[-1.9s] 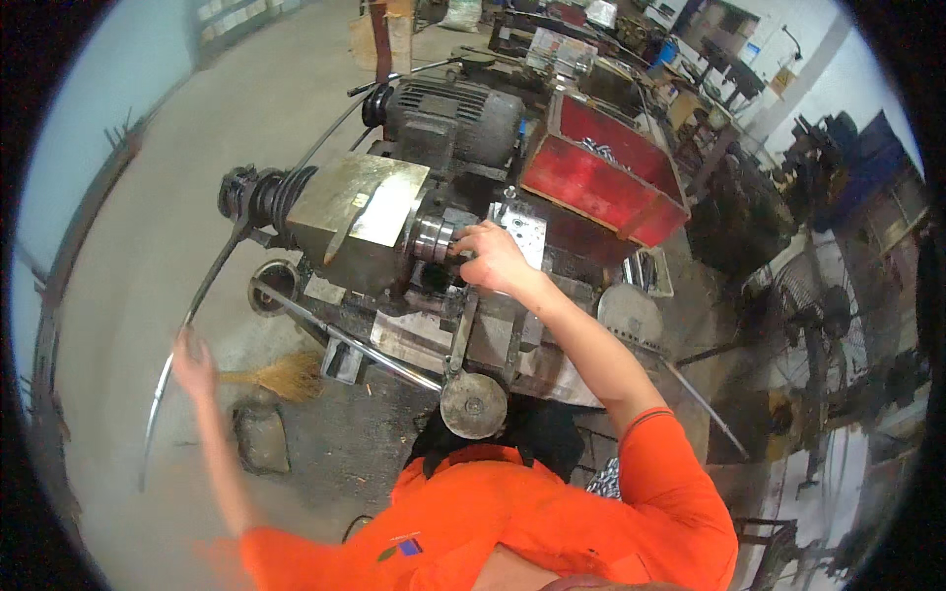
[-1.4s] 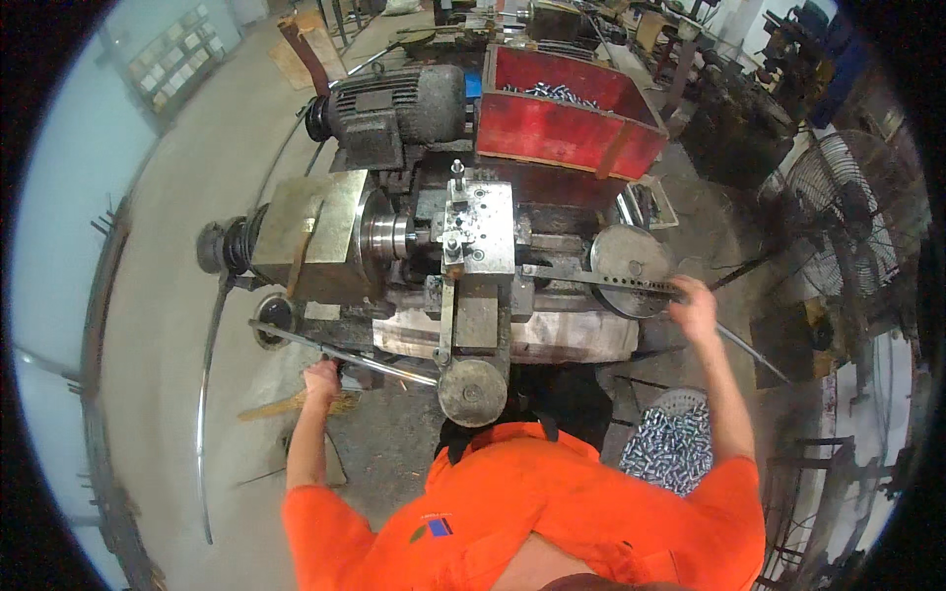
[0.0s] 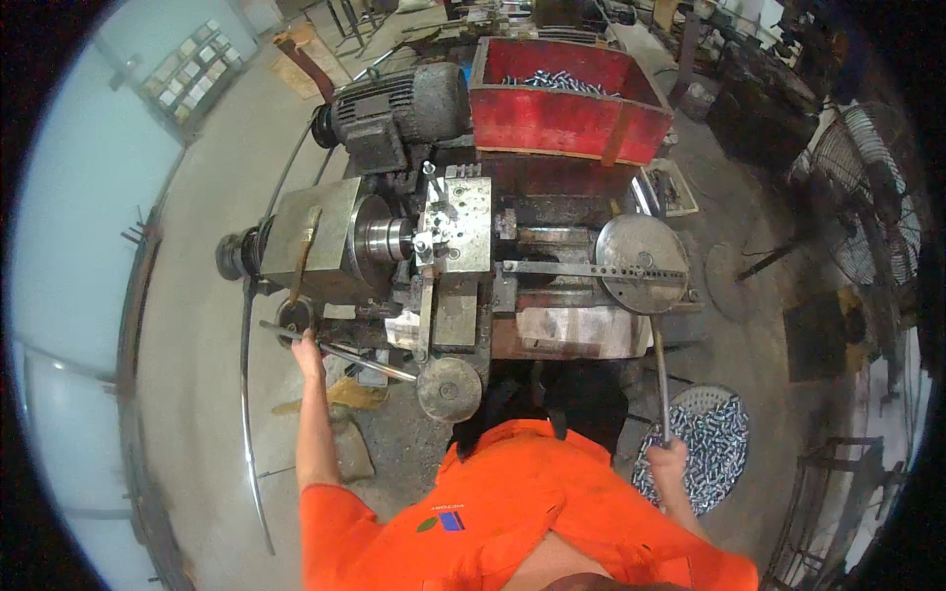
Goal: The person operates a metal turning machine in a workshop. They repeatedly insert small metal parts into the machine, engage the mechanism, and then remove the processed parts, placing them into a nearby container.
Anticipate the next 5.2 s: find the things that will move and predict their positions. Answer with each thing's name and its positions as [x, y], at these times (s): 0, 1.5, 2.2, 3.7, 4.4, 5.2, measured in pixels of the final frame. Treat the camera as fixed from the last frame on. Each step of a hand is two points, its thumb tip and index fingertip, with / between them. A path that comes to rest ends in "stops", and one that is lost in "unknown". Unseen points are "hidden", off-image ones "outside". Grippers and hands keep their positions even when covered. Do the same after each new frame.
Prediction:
long curved clamping lever: [245, 362] [245, 362] [273, 369] [264, 390] stops
steel feed lever with round disc: [661, 381] [750, 340] stops
small metal part: hidden hidden hidden [662, 417] [486, 331] [415, 231]
left hand: [308, 327]/[308, 326] [345, 375]/[343, 374] [288, 419]/[284, 434] [378, 330]/[372, 331] [485, 340]/[477, 349] [263, 414]/[252, 407]
right hand: [652, 451]/[655, 446] [522, 266]/[512, 234] [415, 255]/[419, 244] [665, 417]/[670, 416] [509, 387]/[482, 354] [425, 252]/[418, 245]

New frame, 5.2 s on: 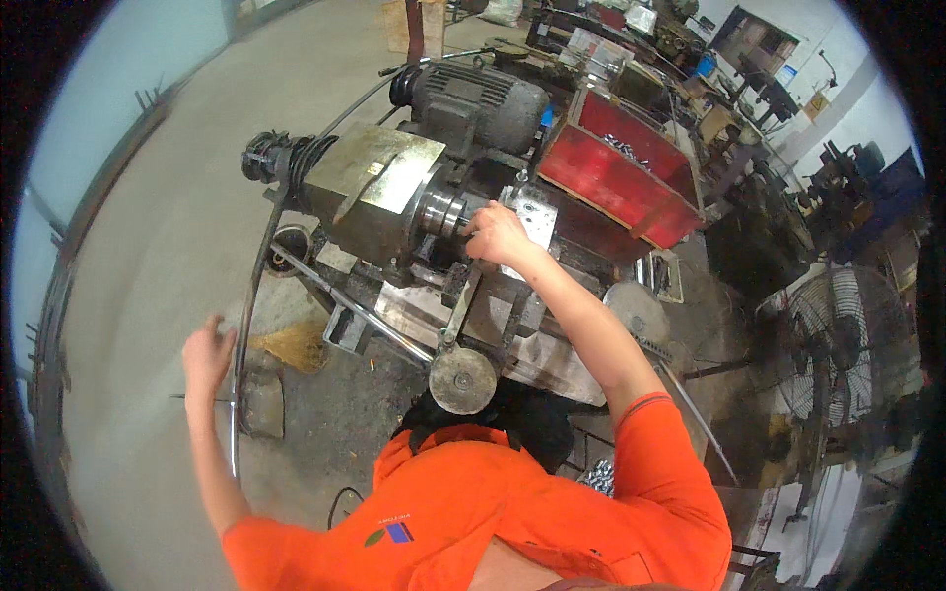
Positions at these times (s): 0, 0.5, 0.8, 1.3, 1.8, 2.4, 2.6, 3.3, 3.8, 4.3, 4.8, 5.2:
long curved clamping lever: [245, 318] [231, 313] [208, 266] [224, 268] [224, 268] [224, 268] [224, 268] [224, 268] [224, 268] [224, 268] [217, 287] [250, 298]
straight steel cross-slide lever: [352, 304] [352, 304] [352, 304] [352, 304] [352, 304] [335, 299] [330, 305] [345, 304] stops
steel feed lever with round disc: [699, 420] [699, 420] [699, 420] [699, 420] [694, 419] [621, 432] [621, 429] [704, 414] [712, 419] stops
sliding steel tool block: [531, 222] [531, 222] [531, 222] [531, 222] [498, 239] [511, 234] [507, 235] [521, 238] [529, 233] stops
left hand: [232, 333]/[220, 319] [217, 362]/[210, 357] [171, 320]/[170, 313] [342, 335]/[331, 323] [302, 296]/[294, 292] [308, 262]/[307, 262] [298, 266]/[297, 264] [308, 265]/[312, 272] [351, 328]/[337, 338] [333, 338]/[320, 331] [194, 316]/[201, 336] [251, 350]/[239, 365]
right hand: [474, 244]/[467, 234] [479, 251]/[471, 240] [477, 248]/[469, 235] [559, 303]/[558, 275] [689, 437]/[699, 426] [592, 489]/[593, 481] [589, 487]/[589, 481] [688, 417]/[712, 403] [600, 441]/[608, 425] [604, 344]/[609, 322] [466, 241]/[467, 234] [476, 246]/[481, 238]

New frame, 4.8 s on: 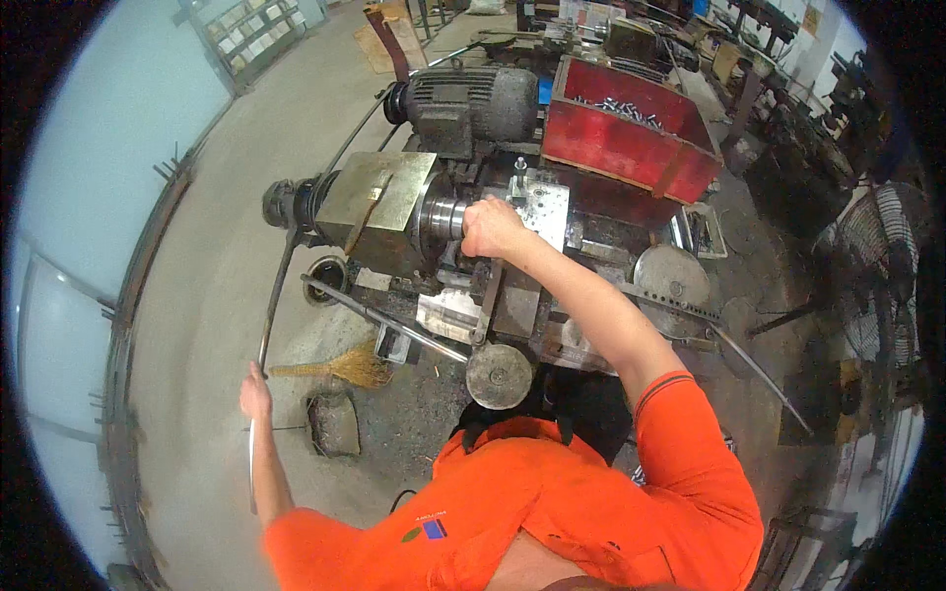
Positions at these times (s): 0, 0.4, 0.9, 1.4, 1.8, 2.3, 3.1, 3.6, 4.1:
long curved clamping lever: [266, 332] [295, 337] [296, 326] [296, 326] [296, 326] [296, 326] [296, 326] [296, 326] [297, 340]
small metal part: hidden hidden hidden hidden [659, 443] [673, 408] [540, 332] [483, 221] [486, 224]
left hand: [251, 362]/[261, 378] [305, 382]/[297, 397] [358, 317]/[353, 308] [422, 301]/[414, 303] [419, 303]/[412, 304] [444, 288]/[442, 290] [540, 330]/[525, 352] [277, 354]/[272, 341] [303, 395]/[294, 395]
right hand: [478, 242]/[479, 235] [489, 244]/[493, 235] [620, 208]/[613, 166] [703, 437]/[706, 439] [662, 448]/[664, 447] [672, 420]/[673, 408] [552, 370]/[542, 353] [494, 242]/[492, 236] [489, 244]/[484, 236]

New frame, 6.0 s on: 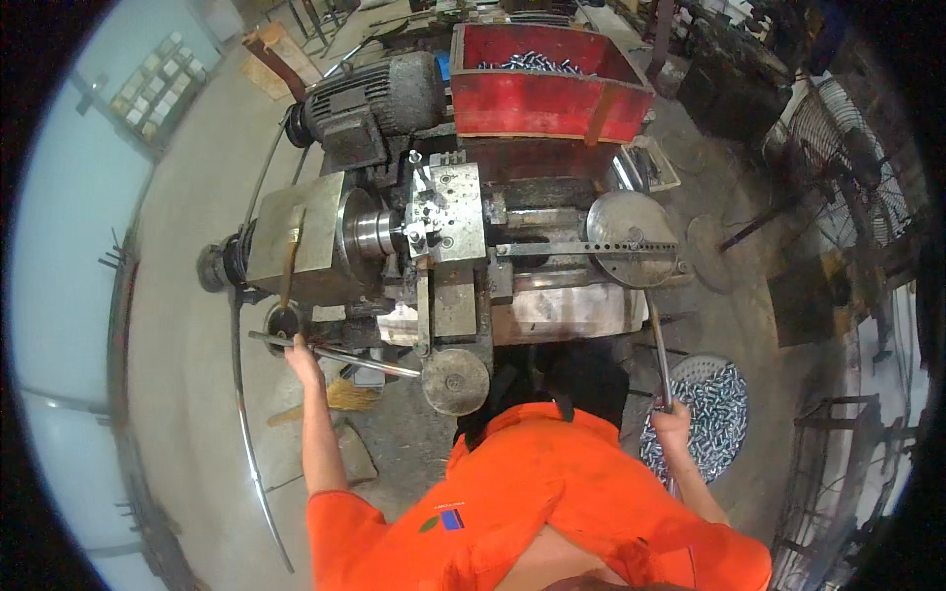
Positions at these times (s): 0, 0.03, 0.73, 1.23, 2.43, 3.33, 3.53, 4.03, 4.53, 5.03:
long curved clamping lever: [238, 381] [238, 381] [238, 381] [238, 381] [238, 381] [259, 382] [252, 367] [262, 389] stops
steel feed lever with round disc: [661, 352] [660, 352] [724, 308] [752, 314] stops
small metal part: [399, 230] [399, 230] [399, 230] [399, 230] [393, 225] [450, 99] hidden hidden hidden hidden
left hand: [297, 334]/[297, 330] [297, 335]/[297, 331] [303, 331]/[308, 331] [367, 362]/[349, 363] [223, 420]/[221, 421] [283, 426]/[282, 441] [289, 367]/[275, 360] [372, 327]/[366, 322] [359, 327]/[356, 326] [361, 325]/[354, 321]
right hand: [662, 413]/[665, 407] [657, 413]/[658, 409] [737, 329]/[747, 316] [685, 359]/[703, 333] [397, 250]/[400, 233] [451, 139]/[446, 123] [484, 41]/outside [721, 312]/[726, 303] [661, 400]/[667, 397] [662, 399]/[664, 386]

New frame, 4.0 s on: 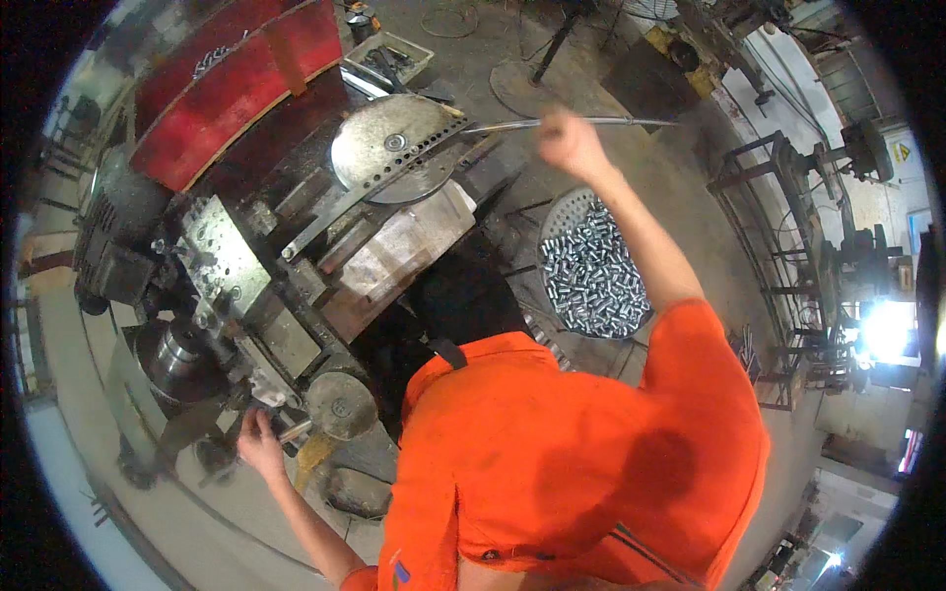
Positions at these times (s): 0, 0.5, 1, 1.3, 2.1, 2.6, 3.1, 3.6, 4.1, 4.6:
long curved clamping lever: [229, 517] [229, 517] [229, 517] [229, 517] [229, 517] [229, 517] [229, 517] [253, 530] [226, 547] [228, 540]
small metal part: hidden hidden [544, 239] [539, 249] [351, 334] [300, 363] [197, 319] stops
left hand: [260, 411]/[255, 409] [254, 419]/[253, 418] [253, 417]/[248, 417] [251, 417]/[249, 416] [323, 331]/[360, 324] [306, 363]/[312, 372] [260, 555]/[247, 558] [310, 546]/[312, 553] [262, 569]/[256, 573] [290, 443]/[279, 441]
right hand: [544, 144]/[543, 132] [552, 253]/[555, 246] [552, 252]/[545, 240] [540, 246]/[545, 238] [419, 360]/[359, 348] [351, 377]/[319, 380] [218, 327]/[211, 313] [221, 324]/[216, 319] [224, 327]/[215, 323] [403, 189]/[373, 168]

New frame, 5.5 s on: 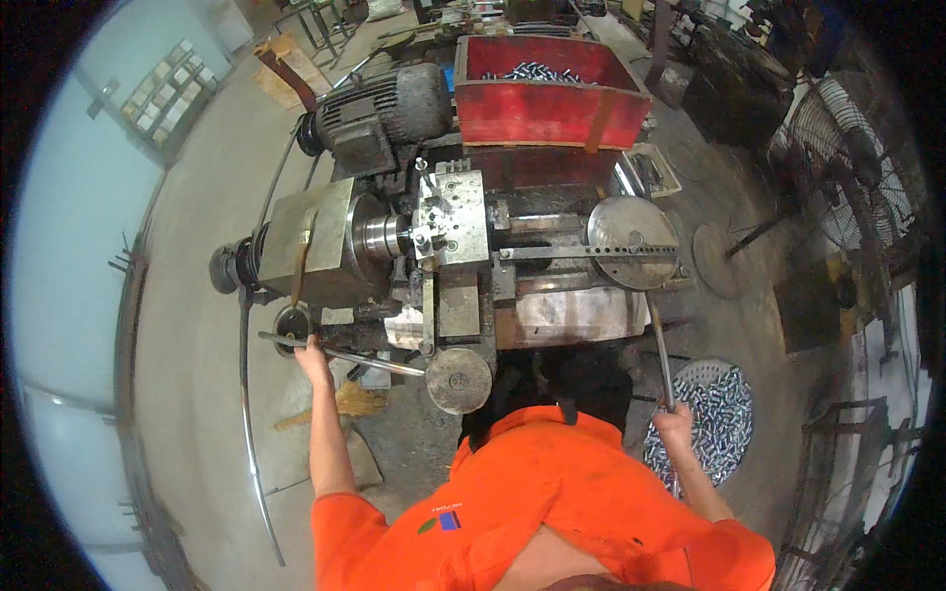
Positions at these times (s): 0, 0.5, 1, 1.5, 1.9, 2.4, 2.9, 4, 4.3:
long curved clamping lever: [244, 381] [244, 381] [244, 381] [244, 381] [244, 381] [249, 382] [236, 381] [261, 362] [276, 407]
steel feed lever with round disc: [661, 355] [686, 344] [742, 293] [734, 311] stops
left hand: [311, 334]/[304, 330] [310, 338]/[310, 339] [316, 356]/[321, 357] [385, 368]/[371, 377] [379, 380]/[367, 381] [255, 434]/[244, 433] [242, 423]/[239, 430] [291, 390]/[276, 382] [375, 338]/[371, 326]
right hand: [658, 417]/[659, 411] [695, 396]/[710, 372] [697, 315]/[724, 284] [644, 356]/[644, 339] [568, 267]/[561, 237] [398, 256]/[403, 242] [400, 257]/[403, 244] [465, 75]/[448, 37] [666, 174]/[653, 132]

